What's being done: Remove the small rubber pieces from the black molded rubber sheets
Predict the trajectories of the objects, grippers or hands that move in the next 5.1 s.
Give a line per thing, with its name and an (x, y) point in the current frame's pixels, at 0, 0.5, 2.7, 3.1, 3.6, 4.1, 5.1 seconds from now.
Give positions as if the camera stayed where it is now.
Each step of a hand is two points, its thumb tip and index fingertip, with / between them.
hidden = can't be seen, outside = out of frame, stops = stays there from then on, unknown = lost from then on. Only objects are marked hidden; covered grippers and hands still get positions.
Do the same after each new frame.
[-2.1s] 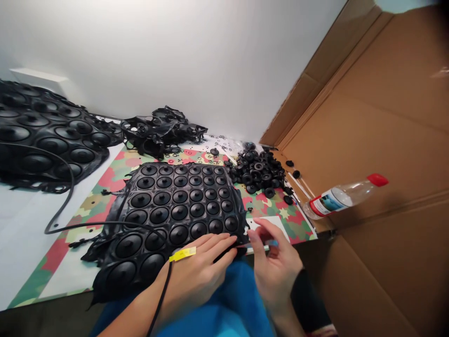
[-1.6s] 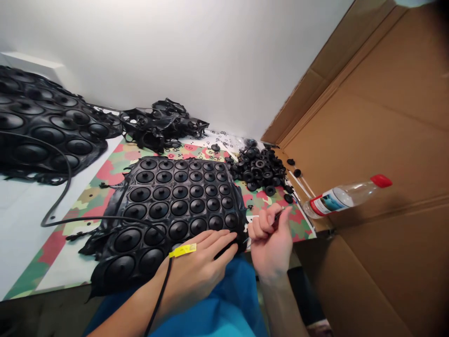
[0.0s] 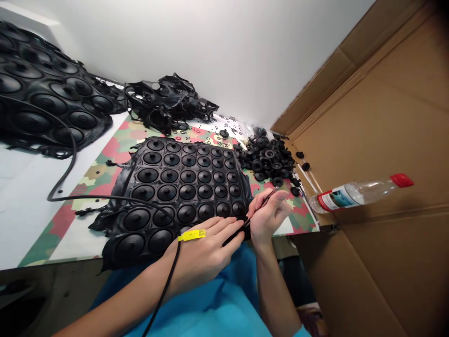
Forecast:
metal tweezers: (259, 210) (258, 207) (264, 214) (248, 209) (262, 206) (265, 219) (268, 219)
right hand: (286, 190)/(255, 209) (258, 181)/(250, 213) (273, 198)/(259, 220) (250, 191)/(239, 212) (292, 187)/(267, 210) (309, 203)/(276, 220) (312, 207)/(279, 223)

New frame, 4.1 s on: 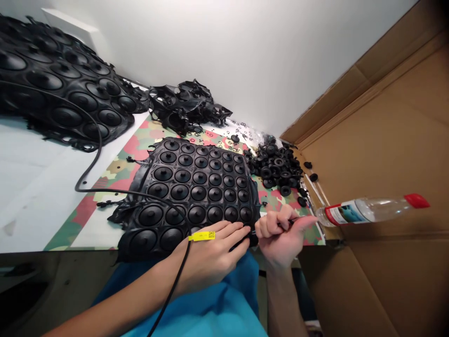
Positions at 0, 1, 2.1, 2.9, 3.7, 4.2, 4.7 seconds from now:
metal tweezers: (274, 227) (276, 227) (268, 231) (269, 233) (286, 208) (271, 206) (271, 207)
left hand: (238, 250)/(250, 242) (240, 251)/(250, 242) (241, 253)/(251, 242) (237, 257)/(247, 244) (248, 253)/(253, 240) (253, 254)/(254, 239) (248, 251)/(255, 240)
right hand: (321, 215)/(285, 229) (323, 219)/(287, 232) (311, 225)/(278, 236) (299, 208)/(284, 231) (326, 191)/(294, 209) (309, 188)/(278, 207) (314, 192)/(280, 211)

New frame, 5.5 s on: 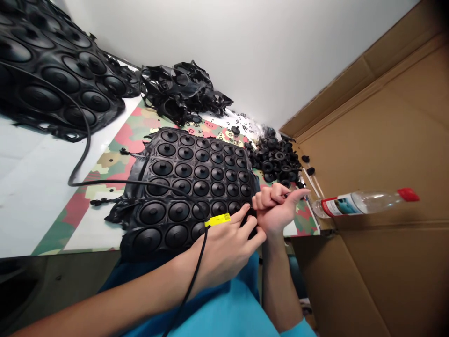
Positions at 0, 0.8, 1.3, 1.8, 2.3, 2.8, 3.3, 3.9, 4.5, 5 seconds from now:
metal tweezers: (271, 202) (270, 207) (286, 200) (275, 197) (276, 200) (270, 201) (271, 202) (283, 203) (284, 200) (274, 201)
left hand: (250, 245)/(256, 234) (246, 255)/(258, 234) (257, 248)/(262, 227) (255, 236)/(255, 210) (254, 235)/(254, 209) (254, 233)/(253, 211) (248, 232)/(250, 213) (249, 235)/(252, 210) stops
right hand: (312, 187)/(278, 205) (288, 177)/(281, 199) (325, 179)/(296, 200) (311, 177)/(283, 199) (320, 184)/(287, 204) (313, 183)/(281, 204) (300, 175)/(279, 199) (305, 185)/(292, 202) (309, 189)/(295, 203) (301, 186)/(286, 202)

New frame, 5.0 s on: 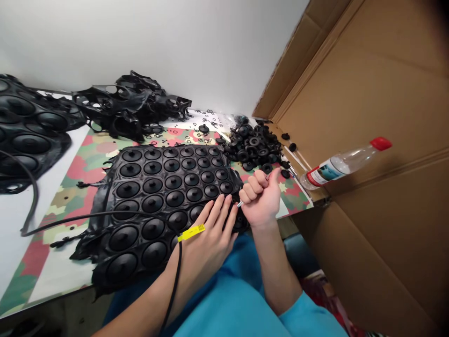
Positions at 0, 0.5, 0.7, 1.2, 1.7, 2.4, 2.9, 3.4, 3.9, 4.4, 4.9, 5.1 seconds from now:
metal tweezers: (255, 190) (275, 186) (285, 188) (284, 188) (260, 173) (241, 168) (242, 171) (240, 172) (240, 174) (242, 168) stops
left hand: (237, 232)/(237, 205) (235, 244)/(264, 214) (242, 257)/(280, 226) (238, 259)/(278, 227) (238, 221)/(231, 198) (238, 213)/(231, 189) (237, 215)/(231, 189) stops
right hand: (278, 167)/(266, 187) (289, 172)/(286, 189) (298, 172)/(297, 190) (300, 173)/(297, 190) (280, 147)/(270, 171) (263, 134)/(252, 166) (264, 136)/(253, 169) (263, 137)/(252, 170) (256, 141)/(248, 169) (267, 136)/(253, 166) (262, 136)/(254, 169) (255, 137)/(253, 169)

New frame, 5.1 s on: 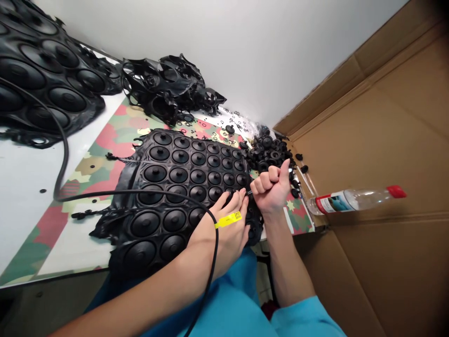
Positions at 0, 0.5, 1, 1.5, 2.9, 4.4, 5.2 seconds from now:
metal tweezers: (267, 183) (269, 185) (270, 184) (269, 186) (277, 187) (267, 185) (260, 185)
right hand: (290, 155)/(276, 184) (278, 159)/(275, 186) (273, 165)/(276, 188) (275, 165)/(277, 187) (295, 161)/(287, 187) (282, 156)/(274, 186) (275, 158)/(269, 183)

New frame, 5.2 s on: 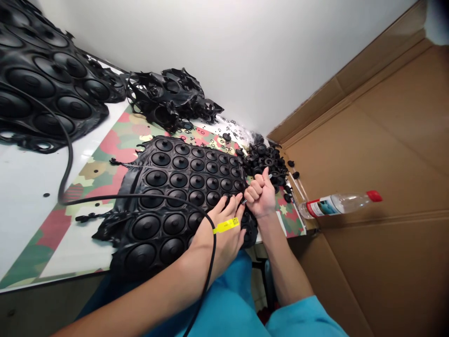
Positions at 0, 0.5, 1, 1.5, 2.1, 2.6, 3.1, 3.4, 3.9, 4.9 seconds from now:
metal tweezers: (255, 190) (253, 191) (253, 190) (258, 184) (256, 172) (257, 173) (258, 173) (254, 174) (254, 174) (247, 174)
left hand: (243, 227)/(242, 203) (245, 227)/(243, 202) (261, 251)/(241, 205) (256, 244)/(243, 204) (250, 216)/(241, 194) (243, 212)/(240, 191) (244, 210)/(242, 191) (245, 211)/(239, 193) (245, 211)/(238, 195) (244, 216)/(235, 195)
right hand: (269, 165)/(263, 188) (262, 169)/(261, 188) (258, 164)/(258, 190) (269, 163)/(268, 183) (266, 151)/(265, 173) (269, 148)/(264, 174) (269, 150)/(264, 175) (266, 146)/(261, 174) (266, 147)/(259, 170) (249, 148)/(249, 170)

